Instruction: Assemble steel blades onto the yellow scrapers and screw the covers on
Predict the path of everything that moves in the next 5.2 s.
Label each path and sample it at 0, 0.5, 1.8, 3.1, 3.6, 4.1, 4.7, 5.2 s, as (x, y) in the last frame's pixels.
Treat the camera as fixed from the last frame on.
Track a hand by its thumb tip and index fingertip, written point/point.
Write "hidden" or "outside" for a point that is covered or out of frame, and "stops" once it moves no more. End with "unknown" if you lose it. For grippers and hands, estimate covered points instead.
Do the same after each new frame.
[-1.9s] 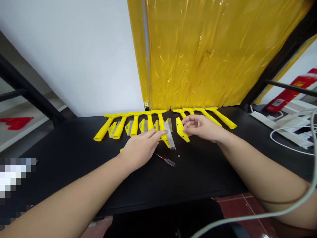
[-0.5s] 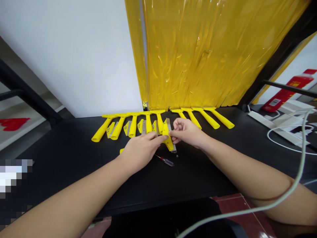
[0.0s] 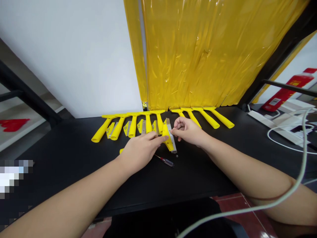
steel scraper blade: (172, 138) (173, 139) (175, 141) (176, 143) (176, 144) (176, 143) (175, 141) (174, 139)
left hand: (159, 144)/(167, 138) (159, 145)/(170, 138) (157, 147)/(171, 144) (156, 148)/(175, 145) (155, 151)/(175, 150) (159, 148)/(172, 145) (160, 146)/(169, 142) (159, 145)/(168, 143)

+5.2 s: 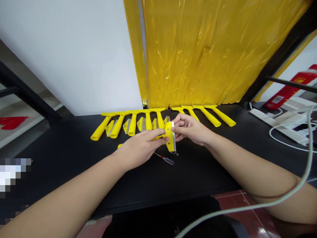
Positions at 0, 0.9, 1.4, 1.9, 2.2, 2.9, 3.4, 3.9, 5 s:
yellow scraper handle: (150, 140) (145, 134) (149, 138) (151, 141) (151, 141) (145, 135) (145, 136) (146, 137) (148, 138)
yellow scraper cover plate: (170, 136) (163, 129) (169, 135) (171, 138) (172, 138) (164, 129) (163, 129) (165, 130) (166, 130)
steel scraper blade: (174, 138) (167, 128) (173, 137) (176, 139) (177, 139) (169, 128) (167, 129) (168, 126) (170, 126)
small silver screw: hidden (173, 146) hidden hidden hidden (172, 145) (170, 139) (168, 133) hidden
left hand: (159, 143)/(168, 141) (153, 136)/(162, 133) (159, 143)/(167, 139) (159, 145)/(169, 142) (159, 145)/(169, 142) (154, 137)/(163, 132) (153, 137)/(163, 132) (156, 138)/(165, 134) (155, 140)/(166, 137)
right hand: (169, 131)/(174, 125) (181, 156)/(178, 158) (172, 131)/(174, 130) (169, 133)/(179, 128) (168, 134)/(175, 124) (173, 147)/(175, 146) (172, 141)/(175, 142) (165, 136)/(169, 134) (164, 131)/(169, 131)

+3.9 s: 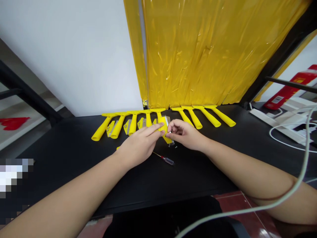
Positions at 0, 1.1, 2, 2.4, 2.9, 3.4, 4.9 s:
yellow scraper handle: (147, 138) (148, 138) (143, 142) (146, 148) (147, 149) (146, 145) (141, 142)
yellow scraper cover plate: (165, 130) (166, 130) (155, 117) (159, 120) (161, 122) (159, 120) (152, 117)
steel scraper blade: (168, 126) (170, 126) (157, 111) (160, 115) (162, 116) (161, 115) (154, 112)
small purple-handled screwdriver: (164, 159) (164, 159) (164, 159) (164, 159) (164, 159) (164, 159) (181, 122)
small silver screw: (168, 133) hidden hidden hidden (169, 127) (165, 124) (158, 119)
left hand: (156, 138)/(165, 134) (155, 140)/(166, 138) (152, 127)/(146, 120) (156, 131)/(151, 124) (158, 134)/(152, 127) (156, 131)/(149, 124) (151, 126)/(144, 120)
right hand: (165, 136)/(169, 134) (164, 131)/(169, 131) (168, 133)/(167, 134) (171, 125)/(169, 125) (170, 129)/(170, 128) (171, 128)/(176, 121) (184, 126)/(183, 125)

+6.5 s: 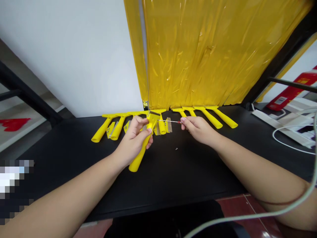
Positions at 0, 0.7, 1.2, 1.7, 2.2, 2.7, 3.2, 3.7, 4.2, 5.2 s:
yellow scraper handle: (142, 145) (142, 145) (142, 146) (142, 146) (142, 144) (142, 145) (143, 146) (146, 160) (146, 164) (143, 152)
yellow scraper cover plate: (153, 119) (152, 119) (152, 119) (152, 119) (153, 118) (152, 119) (154, 121) (167, 135) (170, 141) (157, 124)
steel scraper blade: (155, 114) (153, 114) (153, 114) (153, 113) (154, 113) (154, 115) (155, 117) (169, 131) (166, 127) (159, 120)
small purple-handled screwdriver: (180, 122) (178, 121) (178, 123) (177, 124) (176, 128) (179, 138) (175, 148) (180, 130) (175, 133) (176, 126)
small silver screw: (177, 149) (177, 149) (177, 149) (177, 149) (177, 149) (177, 149) (174, 144) (171, 140) (168, 135) hidden
small silver screw: hidden hidden hidden hidden hidden hidden (160, 124) (173, 141) (174, 147) hidden
left hand: (153, 129)/(146, 126) (153, 129)/(144, 124) (153, 129)/(145, 125) (153, 129)/(144, 125) (154, 129)/(146, 124) (153, 129)/(146, 123) (152, 130)/(148, 125) (163, 141)/(161, 135) (166, 145)/(166, 140) (157, 133)/(152, 127)
right hand: (180, 120)/(184, 130) (180, 124)/(181, 124) (179, 123)/(183, 129) (176, 124)/(184, 132) (174, 127)/(177, 135) (182, 146)/(179, 146) (178, 149)/(178, 151) (173, 137)/(172, 135) (170, 138)/(170, 139) (178, 131)/(170, 129)

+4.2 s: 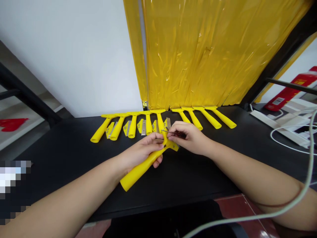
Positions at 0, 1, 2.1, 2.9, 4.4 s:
yellow scraper handle: (145, 165) (142, 152) (141, 150) (141, 149) (142, 147)
yellow scraper cover plate: (169, 141) (157, 124) (152, 124) (152, 122) (153, 121)
steel scraper blade: (165, 128) (158, 120) hidden hidden (155, 116)
small purple-handled screwdriver: (174, 134) (175, 126) (173, 130) (176, 125) (175, 127)
left hand: (165, 146)/(165, 140) (156, 133)/(152, 127) (155, 134)/(152, 125) (151, 131)/(151, 125) (153, 133)/(150, 124)
right hand: (170, 138)/(169, 139) (177, 131)/(169, 129) (173, 132)/(175, 128) (173, 129)/(178, 127) (174, 130)/(178, 131)

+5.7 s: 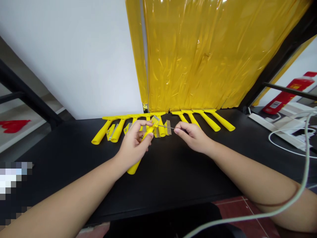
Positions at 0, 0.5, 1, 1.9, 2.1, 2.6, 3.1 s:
yellow scraper handle: (142, 147) (142, 148) (148, 143) (166, 133) (170, 125) stops
small purple-handled screwdriver: (176, 129) (174, 132) (168, 152) (172, 151) stops
left hand: (153, 135)/(151, 127) (154, 135)/(150, 127) (151, 129)/(146, 126) (156, 133)/(154, 127) (160, 141)/(164, 135) (162, 142)/(166, 136) (163, 144)/(167, 136)
right hand: (174, 130)/(179, 136) (173, 130)/(181, 140) (169, 157)/(173, 153) (168, 156)/(165, 138) (170, 141)/(170, 128) (170, 133)/(169, 125) (170, 133)/(172, 128)

